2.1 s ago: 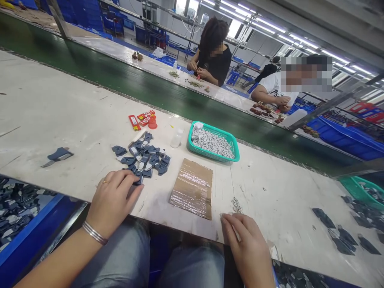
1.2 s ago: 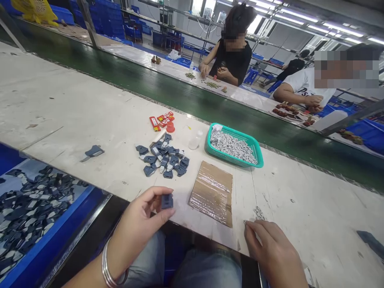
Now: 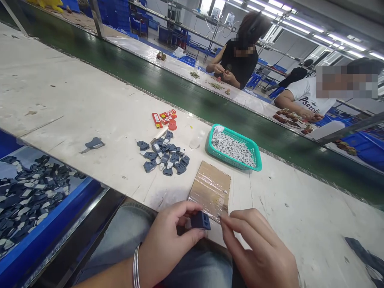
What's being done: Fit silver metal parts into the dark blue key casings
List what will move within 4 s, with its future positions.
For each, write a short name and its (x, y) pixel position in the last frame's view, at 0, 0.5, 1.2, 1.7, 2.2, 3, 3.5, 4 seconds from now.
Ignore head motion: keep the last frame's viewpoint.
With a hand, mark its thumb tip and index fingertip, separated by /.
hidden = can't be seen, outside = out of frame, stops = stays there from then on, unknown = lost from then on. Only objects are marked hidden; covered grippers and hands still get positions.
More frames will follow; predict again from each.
dark blue key casing: (200, 221) (198, 227) (107, 145) (103, 144) stops
dark blue key casing: hidden hidden hidden hidden hidden (168, 197) (180, 213) (181, 219)
small silver metal part: (220, 216) (209, 230) hidden hidden hidden hidden hidden hidden
small silver metal part: hidden hidden hidden hidden hidden (242, 216) (241, 217) (218, 203)
left hand: (203, 230)/(205, 210) (201, 234)/(205, 214) (115, 147)/(104, 138) (150, 172)/(152, 162) (171, 176)/(174, 172) (172, 201)/(168, 185) (182, 223)/(180, 205) (182, 229)/(184, 213)
right hand: (227, 224)/(222, 223) (222, 240)/(208, 238) (264, 226)/(261, 226) (252, 220)/(252, 222) (248, 225)/(247, 220) (243, 219)/(243, 217) (243, 219)/(243, 219) (223, 205)/(220, 206)

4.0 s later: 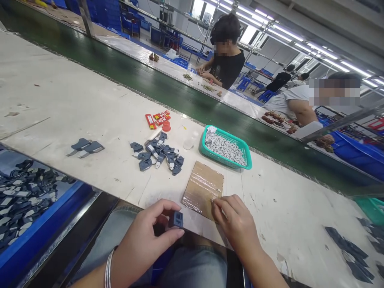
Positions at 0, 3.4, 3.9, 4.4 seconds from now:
dark blue key casing: (176, 219) (101, 152) stops
right hand: (217, 203)/(214, 204) (262, 235)/(257, 230) (256, 229)/(250, 223) (251, 227)/(250, 228)

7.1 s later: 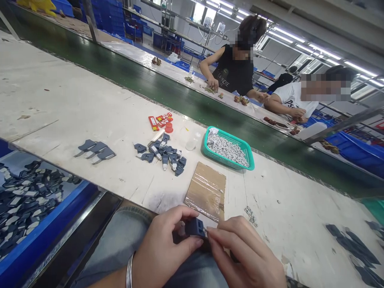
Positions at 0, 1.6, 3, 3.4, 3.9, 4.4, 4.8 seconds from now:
dark blue key casing: (195, 228) (116, 154) stops
dark blue key casing: hidden (156, 173) (183, 224) (181, 224) (193, 220) (194, 226) (187, 226)
small silver metal part: hidden hidden (228, 213) (211, 198) (214, 206) (200, 226) (194, 230)
left hand: (195, 238)/(198, 216) (154, 172)/(154, 164) (186, 236)/(189, 218) (183, 235)/(184, 217) (194, 229)/(196, 209) (196, 234)/(199, 215) (191, 232)/(194, 217)
right hand: (215, 237)/(210, 235) (263, 227)/(260, 224) (234, 215)/(233, 217) (214, 202)/(210, 206) (219, 213)/(216, 214) (208, 233)/(201, 231) (201, 243)/(191, 240)

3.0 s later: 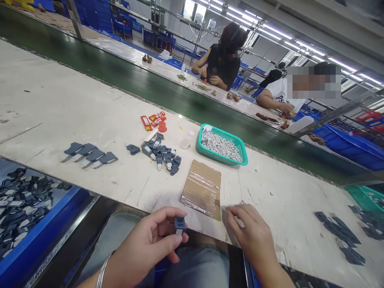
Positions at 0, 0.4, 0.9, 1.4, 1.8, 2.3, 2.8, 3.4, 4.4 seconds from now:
dark blue key casing: (179, 224) (178, 224) (190, 219) (190, 225) (184, 226) (117, 160) (113, 164) (106, 171) (106, 171)
small silver metal part: (224, 209) (207, 196) (210, 204) (196, 225) (190, 229) hidden hidden hidden hidden
left hand: (183, 235)/(185, 217) (180, 235)/(180, 216) (191, 228)/(192, 208) (193, 233)/(196, 213) (188, 231)/(191, 216) (124, 163)/(120, 154) (133, 170)/(134, 161) (146, 178)/(149, 170) (155, 169)/(155, 157)
right hand: (230, 211)/(229, 213) (210, 200)/(207, 203) (214, 210)/(212, 211) (204, 231)/(197, 230) (198, 242)/(187, 239) (251, 215)/(247, 212) (246, 199)/(247, 206) (245, 203)/(244, 207) (238, 221)/(236, 215)

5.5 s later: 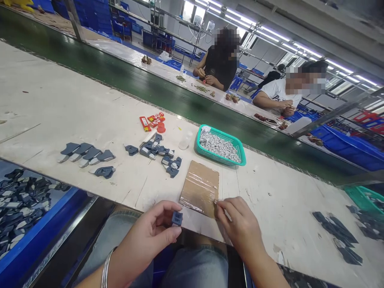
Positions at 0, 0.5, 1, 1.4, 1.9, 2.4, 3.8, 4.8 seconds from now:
dark blue key casing: (105, 171) (105, 171) (105, 171) (105, 171) (92, 166) (62, 174) stops
dark blue key casing: (177, 218) (180, 216) (190, 220) (186, 227) (131, 166) (115, 159) stops
dark blue key casing: hidden hidden hidden hidden hidden hidden (173, 204) (177, 221)
small silver metal part: (214, 202) (207, 197) (199, 222) (193, 229) hidden hidden hidden hidden
left hand: (181, 226)/(181, 211) (182, 225)/(183, 209) (192, 229)/(194, 211) (190, 234)/(192, 217) (135, 169)/(135, 162) (161, 173)/(167, 166) (178, 210)/(181, 191) (188, 242)/(190, 214)
right hand: (220, 204)/(218, 205) (211, 199)/(209, 206) (207, 227)/(201, 225) (202, 239)/(192, 236) (239, 204)/(233, 200) (235, 199)/(235, 203) (229, 224)/(226, 220) (228, 217)/(225, 217)

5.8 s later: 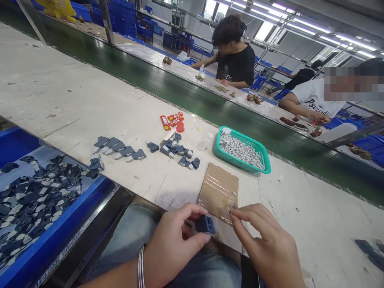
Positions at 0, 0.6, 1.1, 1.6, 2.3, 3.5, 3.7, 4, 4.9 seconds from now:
dark blue key casing: (206, 225) (207, 232) (211, 230) (192, 202) (146, 150) (138, 151) stops
dark blue key casing: hidden hidden hidden hidden hidden (185, 193) (189, 201) (188, 217) (208, 233)
small silver metal part: (229, 210) (218, 234) (211, 235) hidden hidden hidden hidden hidden hidden
small silver metal part: hidden hidden hidden hidden hidden (229, 202) (225, 202) (232, 201) (220, 235)
left hand: (206, 235)/(209, 216) (209, 240)/(212, 219) (198, 234)/(211, 221) (182, 205)/(186, 192) (146, 156)/(147, 146) (186, 187)/(190, 175) (192, 198)/(193, 189) (203, 209)/(203, 210) (208, 246)/(212, 224)
right hand: (236, 215)/(232, 218) (231, 243)/(219, 241) (222, 257)/(208, 244) (248, 251)/(245, 233) (266, 207)/(261, 208) (234, 204)/(229, 209) (230, 206)/(227, 213) (234, 203)/(233, 208) (231, 239)/(223, 242)

